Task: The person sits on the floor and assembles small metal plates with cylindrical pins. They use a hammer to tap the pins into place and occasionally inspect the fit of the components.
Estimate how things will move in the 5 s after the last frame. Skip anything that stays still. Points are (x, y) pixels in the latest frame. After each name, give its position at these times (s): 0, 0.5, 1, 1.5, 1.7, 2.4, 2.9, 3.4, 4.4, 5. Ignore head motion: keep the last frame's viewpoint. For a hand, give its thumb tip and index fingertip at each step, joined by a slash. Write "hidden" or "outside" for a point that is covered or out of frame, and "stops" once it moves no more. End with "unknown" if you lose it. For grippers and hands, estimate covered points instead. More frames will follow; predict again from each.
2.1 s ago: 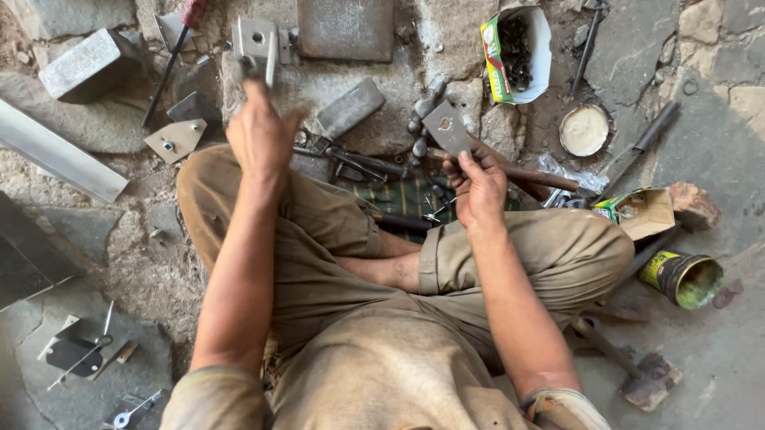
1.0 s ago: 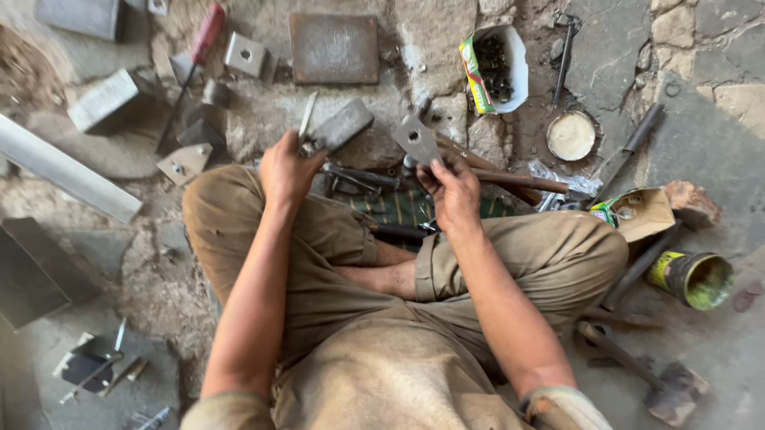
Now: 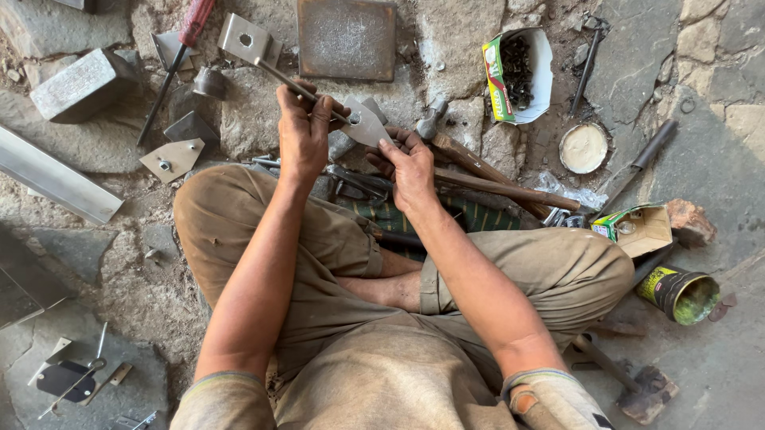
tapered metal plate with a hole: (365, 124) (366, 127) (371, 146) (371, 146) (371, 146) (371, 146) (371, 146) (371, 146) (351, 156) (344, 158)
thin steel punch: (304, 92) (333, 87) (345, 104) (346, 99) (353, 102) (360, 109) (357, 99) (337, 131) (285, 98) (309, 97)
large ball-peen hammer: (480, 168) (480, 168) (480, 168) (480, 168) (477, 165) (481, 192) (474, 167) (463, 217) (444, 184) (444, 184)
small ball-peen hammer with dark handle: (493, 188) (493, 188) (498, 190) (434, 263) stops
left hand: (324, 98)/(313, 91) (351, 104)/(336, 100) (361, 118)/(343, 116) (362, 122)/(347, 114) (362, 120)/(347, 113) (365, 124)/(349, 116) (365, 120)/(349, 114) (357, 140)/(351, 136) (307, 100)/(301, 92) (332, 105)/(323, 100)
right hand: (384, 141)/(385, 132) (392, 145)/(392, 130) (469, 192)/(486, 176) (456, 186)/(476, 151) (474, 165)/(481, 148) (478, 192)/(477, 205) (469, 200)/(463, 198) (451, 190)/(459, 193) (364, 143)/(360, 141) (357, 143)/(355, 141)

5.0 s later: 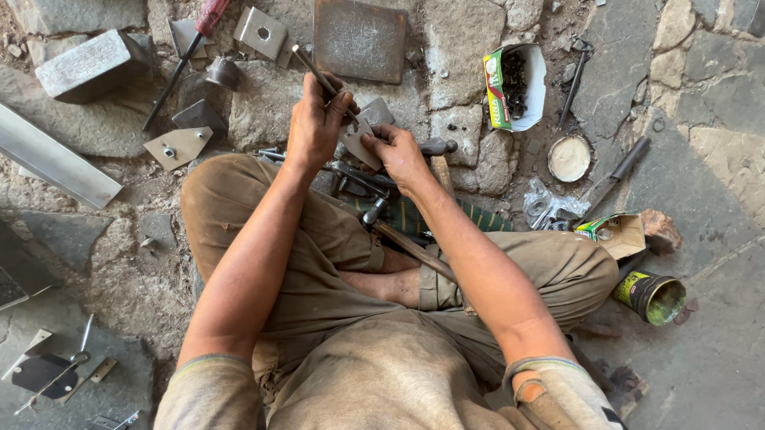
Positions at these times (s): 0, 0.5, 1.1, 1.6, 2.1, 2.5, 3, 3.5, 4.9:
tapered metal plate with a hole: (361, 142) (361, 142) (370, 148) (370, 148) (370, 148) (370, 148) (370, 148) (370, 148) (390, 132)
thin steel punch: (325, 85) (325, 84) (370, 96) (372, 97) (368, 98) (367, 100) (353, 87) (306, 73) hidden
large ball-peen hammer: (445, 182) (445, 182) (450, 219) (714, 237) (649, 160) (511, 140) (460, 200) (447, 191) (466, 221)
left hand: (347, 94)/(338, 89) (347, 94)/(336, 90) (377, 105)/(360, 108) (377, 110)/(360, 106) (372, 108)/(356, 109) (371, 112)/(353, 106) (371, 108)/(360, 96) (329, 97)/(330, 89) (345, 115)/(308, 99)
right hand: (365, 136)/(361, 136) (363, 137)/(359, 137) (435, 201)/(444, 198) (685, 251)/(651, 211) (513, 190)/(515, 175) (487, 180)/(493, 162) (449, 196)/(454, 201) (439, 190)/(440, 195) (460, 190)/(446, 209)

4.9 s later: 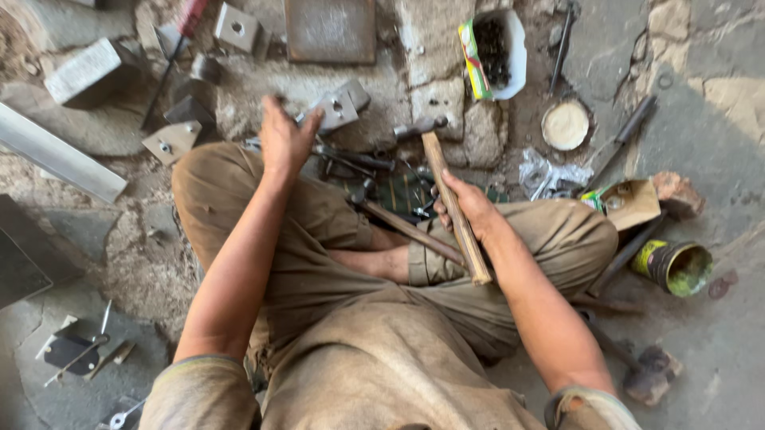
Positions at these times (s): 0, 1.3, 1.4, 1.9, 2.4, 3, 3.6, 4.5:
large ball-peen hammer: (454, 203) (454, 200) (454, 203) (447, 207) (405, 137) (455, 146) (459, 187) (449, 189)
thick dark steel punch: (363, 160) (307, 93) (306, 92) (323, 91) (335, 94) (294, 85) (296, 73) (310, 77)
left hand: (318, 108)/(280, 96) (331, 102)/(317, 93) (330, 100)/(315, 90) (339, 98)/(327, 90) (348, 107)/(334, 92) (322, 86)/(304, 77) (311, 73)/(302, 70) (329, 83)/(313, 73)
right hand: (446, 172)/(435, 194) (446, 188)/(440, 196) (444, 190)/(438, 200) (436, 197)/(434, 205) (410, 138)/(425, 136) (450, 158)/(449, 160) (451, 189)/(449, 192) (437, 188)/(439, 196)

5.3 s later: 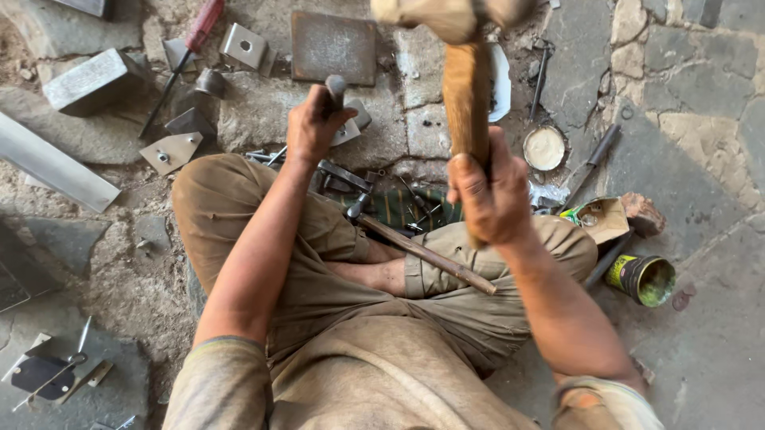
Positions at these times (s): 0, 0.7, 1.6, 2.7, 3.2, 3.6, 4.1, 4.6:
tapered metal plate with a hole: (344, 131) (336, 123) (305, 130) (311, 128) (317, 133) (316, 131) (307, 123) (306, 126)
large ball-peen hammer: (469, 119) (450, 186) (412, 140) (428, 162) (409, 149) (392, 157) (404, 148) (390, 164)
thick dark steel punch: (333, 98) (378, 183) stops
left hand: (355, 114)/(332, 101) (332, 133)/(306, 119) (320, 140)/(302, 126) (306, 145)/(312, 137) (322, 145)/(304, 139) (324, 145)/(304, 134) (317, 141)/(297, 133) (316, 140)/(297, 134)
right hand: (462, 160)/(456, 160) (443, 190)/(447, 195) (414, 163)/(421, 165) (424, 168)/(424, 174) (406, 168)/(412, 164) (392, 168)/(409, 163) (401, 165)/(410, 172) (387, 174)/(410, 167)

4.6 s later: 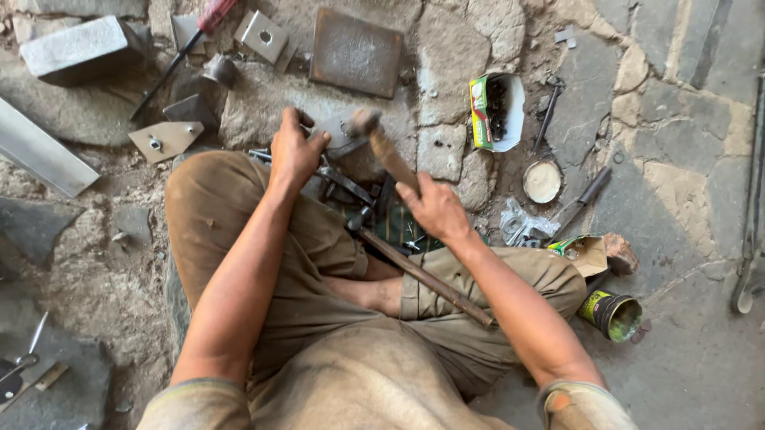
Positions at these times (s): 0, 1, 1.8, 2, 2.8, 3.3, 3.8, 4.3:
tapered metal plate with a hole: (337, 130) (431, 205) (489, 214) (495, 214) (450, 178) (427, 176) (429, 171) (439, 177)
thin steel punch: (329, 131) (329, 131) (329, 131) (329, 131) (333, 131) (351, 89) (365, 112) (393, 127)
large ball-peen hammer: (402, 173) (483, 212) stops
left hand: (326, 134)/(305, 124) (392, 211)/(383, 199) (387, 187)/(389, 179) (380, 158)/(376, 146) (308, 133)/(307, 130) (342, 116)/(341, 94) (371, 130)/(362, 118) (383, 141)/(378, 132)
right hand: (401, 186)/(421, 180) (408, 196)/(403, 190) (437, 200)/(437, 188) (435, 196)/(432, 185) (400, 163)/(404, 146) (381, 156)/(385, 140) (382, 154)/(385, 138) (408, 160)/(418, 143)

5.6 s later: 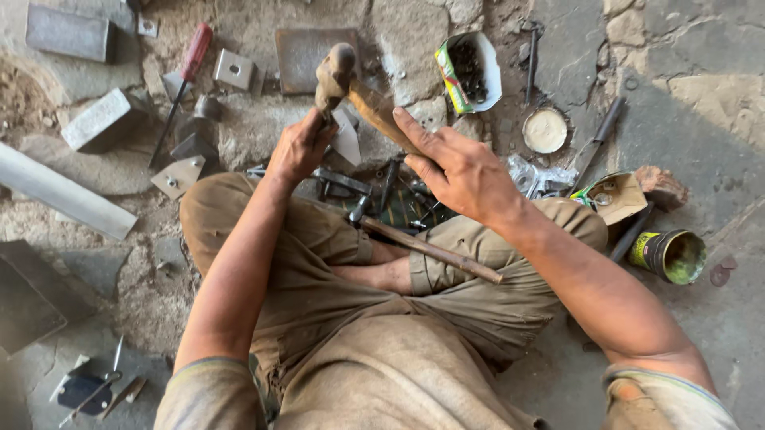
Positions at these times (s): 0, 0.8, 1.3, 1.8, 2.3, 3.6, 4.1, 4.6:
tapered metal plate with a hole: (345, 137) (345, 137) (321, 102) (312, 104) (313, 106) (284, 194) (288, 203) (309, 202)
thin steel punch: (323, 119) (306, 80) (294, 92) (290, 96) (293, 97) (288, 147) stops
large ball-peen hammer: (400, 134) (410, 139) (396, 131) (379, 124) (376, 119) (438, 159) stops
small shiny metal fitting: hidden hidden hidden hidden hidden (384, 182) (325, 215) (343, 218)
left hand: (332, 129)/(325, 117) (324, 87)/(317, 86) (315, 102)/(304, 117) (319, 108)/(313, 106) (321, 109)/(315, 106) (301, 190)/(312, 187) (312, 199)/(327, 195) (328, 212)/(338, 199)
right hand: (412, 165)/(402, 116) (410, 161)/(411, 120) (400, 155)/(399, 115) (387, 148)/(389, 114) (385, 145)/(380, 108) (399, 185)/(387, 174) (339, 225)/(331, 198) (353, 227)/(343, 208)

